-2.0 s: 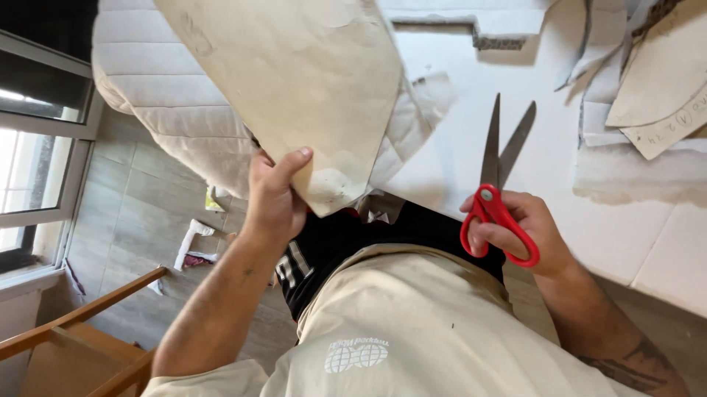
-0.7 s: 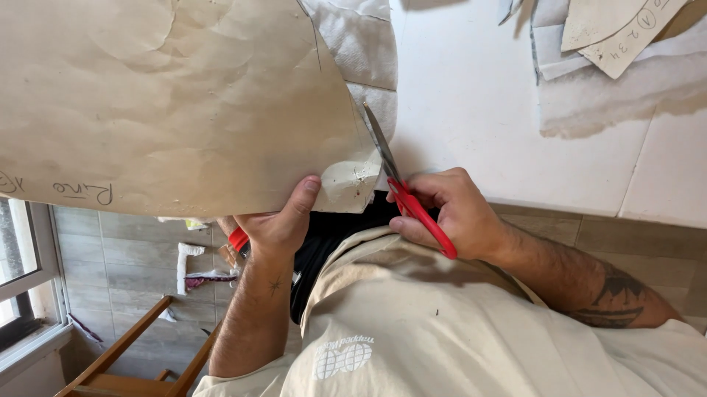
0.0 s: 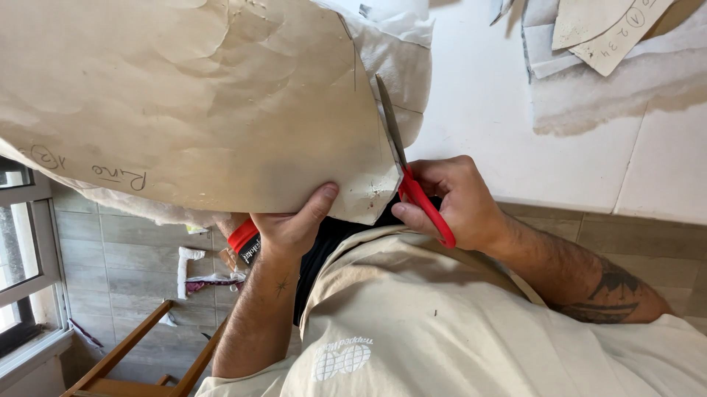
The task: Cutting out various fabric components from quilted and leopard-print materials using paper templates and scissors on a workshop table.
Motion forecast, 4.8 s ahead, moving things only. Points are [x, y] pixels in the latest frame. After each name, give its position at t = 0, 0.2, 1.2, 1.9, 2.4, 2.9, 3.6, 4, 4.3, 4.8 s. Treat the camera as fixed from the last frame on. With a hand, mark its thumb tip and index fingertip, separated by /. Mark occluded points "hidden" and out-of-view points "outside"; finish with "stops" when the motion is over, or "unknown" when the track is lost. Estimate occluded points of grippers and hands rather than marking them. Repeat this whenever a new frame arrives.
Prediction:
red-handled scissors: [404, 174] [405, 173] [419, 136] [475, 102] [433, 128] [435, 162] [402, 196] [409, 194] [410, 198] [409, 190]
large beige paper template: [204, 105] [208, 105] [243, 99] [248, 97] [307, 134] [276, 156] [279, 166] [276, 160] [283, 166] [299, 171]
leopard-print quilted panel with white backing: [370, 50] [372, 52] [363, 18] [391, 43] [350, 22] [317, 38] [327, 69] [331, 63] [340, 66] [324, 62]
triangular white quilted offcut: hidden hidden hidden hidden hidden [381, 51] [396, 95] [405, 94] [413, 97] [416, 101]
left hand: [323, 184]/[304, 165] [325, 184]/[307, 165] [340, 191]/[333, 167] [335, 213]/[333, 187] [287, 203]/[276, 154] [261, 168]/[236, 124] [258, 189]/[246, 139] [259, 184]/[243, 142] [265, 189]/[249, 150] [276, 196]/[265, 155]
right hand: [394, 206]/[405, 198] [398, 199]/[408, 197] [403, 174]/[419, 169] [441, 152]/[436, 110] [406, 171]/[422, 162] [418, 207]/[414, 185] [401, 239]/[400, 214] [407, 231]/[410, 213] [408, 232]/[409, 213] [403, 218]/[410, 206]

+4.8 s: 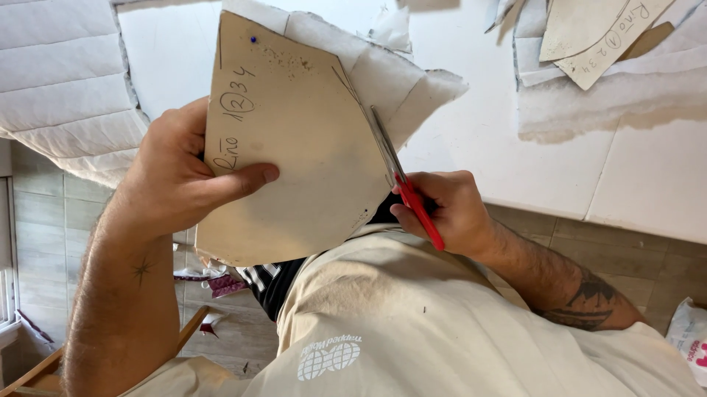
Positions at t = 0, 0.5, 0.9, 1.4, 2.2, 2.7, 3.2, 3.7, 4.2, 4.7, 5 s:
red-handled scissors: [401, 181] [402, 171] [406, 166] [408, 158] [412, 173] [414, 175] [418, 147] [439, 73] stops
large beige paper template: [296, 149] [312, 160] [320, 175] [325, 175] [305, 223] [303, 224] [297, 217] [251, 153] [315, 176] [367, 207] [383, 217]
leopard-print quilted panel with white backing: [331, 42] [339, 55] [348, 71] [356, 78] [361, 111] [329, 124] [318, 116] [202, 7] [296, 93] [332, 117] [351, 130]
triangular white quilted offcut: [414, 94] [427, 114] [429, 119] [428, 97] [419, 145] stops
left hand: [271, 172]/[264, 130] [291, 181]/[281, 154] [300, 188]/[281, 168] [306, 187]/[299, 162] [291, 212]/[290, 195] [290, 211]/[275, 197] [280, 203]/[280, 183] [233, 152]/[217, 97] [318, 185]/[312, 153] [382, 159]/[366, 148] [381, 180]/[358, 184]
right hand: [393, 208]/[401, 197] [394, 204]/[414, 204] [396, 203]/[419, 200] [393, 186]/[413, 189] [410, 209]/[410, 186] [414, 203]/[411, 183] [411, 173]/[414, 149] [460, 105]/[462, 38] [361, 131]/[362, 98] [375, 156]/[376, 152] [423, 154]/[427, 180]

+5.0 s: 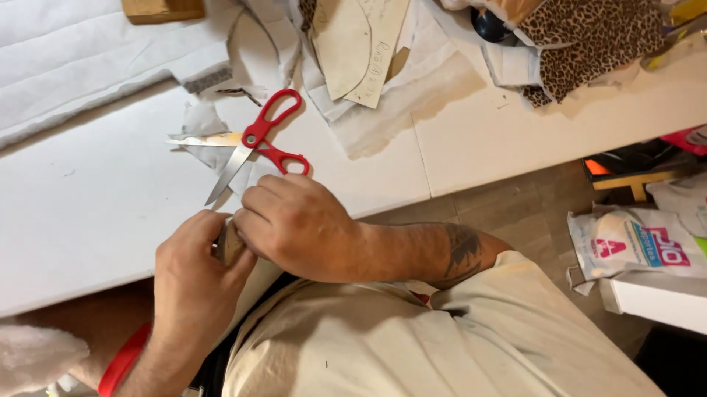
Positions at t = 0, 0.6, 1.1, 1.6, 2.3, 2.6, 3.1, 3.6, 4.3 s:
large beige paper template: [249, 276] [255, 264] [130, 277] [9, 298] outside outside [38, 108] [183, 110] [137, 199]
leopard-print quilted panel with white backing: [176, 219] [242, 215] outside outside hidden hidden hidden hidden hidden
left hand: [243, 243]/[217, 258] [236, 249]/[212, 256] [21, 266]/outside outside outside outside/[10, 275] [121, 219]/[133, 235] [169, 190]/[177, 237] [163, 297]/[159, 296]
right hand: [248, 208]/[263, 227] [421, 72]/[415, 82] [419, 75]/[421, 78] [205, 214]/[173, 170] outside [25, 272]/[33, 257] [151, 212]/[171, 205] [271, 165]/[279, 181] [305, 132]/[288, 72]

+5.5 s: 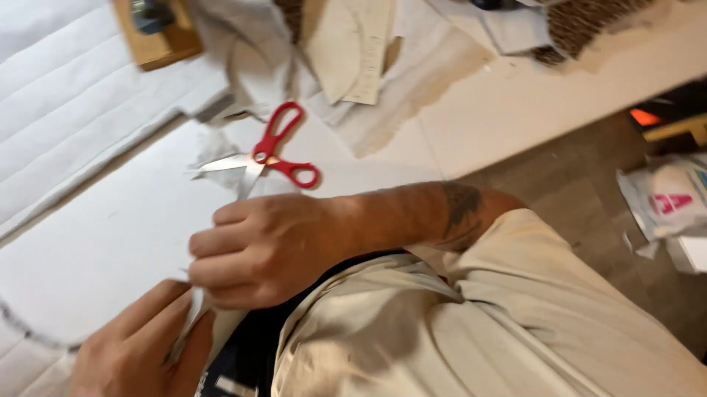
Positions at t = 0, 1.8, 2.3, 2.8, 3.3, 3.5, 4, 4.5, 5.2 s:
red-handled scissors: [262, 157] [262, 157] [262, 157] [262, 157] [262, 157] [262, 157] [262, 157] [277, 150] [366, 56]
large beige paper template: [210, 325] [200, 154] stops
leopard-print quilted panel with white backing: [193, 309] [272, 153] [396, 78] [513, 6] stops
long leopard-print and white fabric scrap: [414, 94] [414, 94] [414, 94] [414, 94] [453, 46] [492, 35] [297, 215] [114, 294] [100, 323]
left hand: [199, 308]/[198, 310] [343, 302]/[328, 281] [339, 267]/[343, 256] [323, 261]/[331, 250] [341, 240]/[346, 230] [350, 225]/[344, 200] [331, 182]/[318, 166] [80, 284]/[64, 256] [59, 314]/[67, 291]
right hand: [197, 292]/[241, 284] [365, 139]/[278, 147] unknown

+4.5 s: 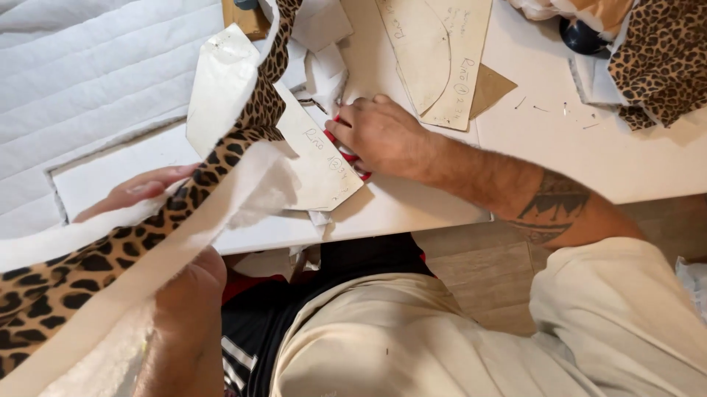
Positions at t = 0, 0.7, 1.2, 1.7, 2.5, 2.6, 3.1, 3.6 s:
red-handled scissors: [337, 140] [450, 71] [352, 92] [377, 78] [484, 79] [493, 91] [467, 155] [446, 151]
long leopard-print and white fabric scrap: [166, 232] [144, 254] [155, 293] [155, 320] hidden hidden hidden hidden
triangular white quilted offcut: hidden [407, 144] [407, 144] [407, 144] [415, 132] [399, 184] [313, 236] [210, 300]
left hand: [152, 214]/[144, 185] [124, 235]/[134, 217] [177, 269]/[191, 240] [109, 371]/[103, 379] [421, 186]/[440, 166] [398, 215]/[405, 220] [270, 278]/[281, 249] [332, 282]/[321, 266]
right hand: [357, 164]/[330, 121] [478, 97]/[490, 69] [373, 106]/[364, 123] [387, 124]/[377, 95] [493, 128]/[489, 83] [509, 134]/[500, 94] [494, 179]/[490, 172] [504, 109]/[512, 84]

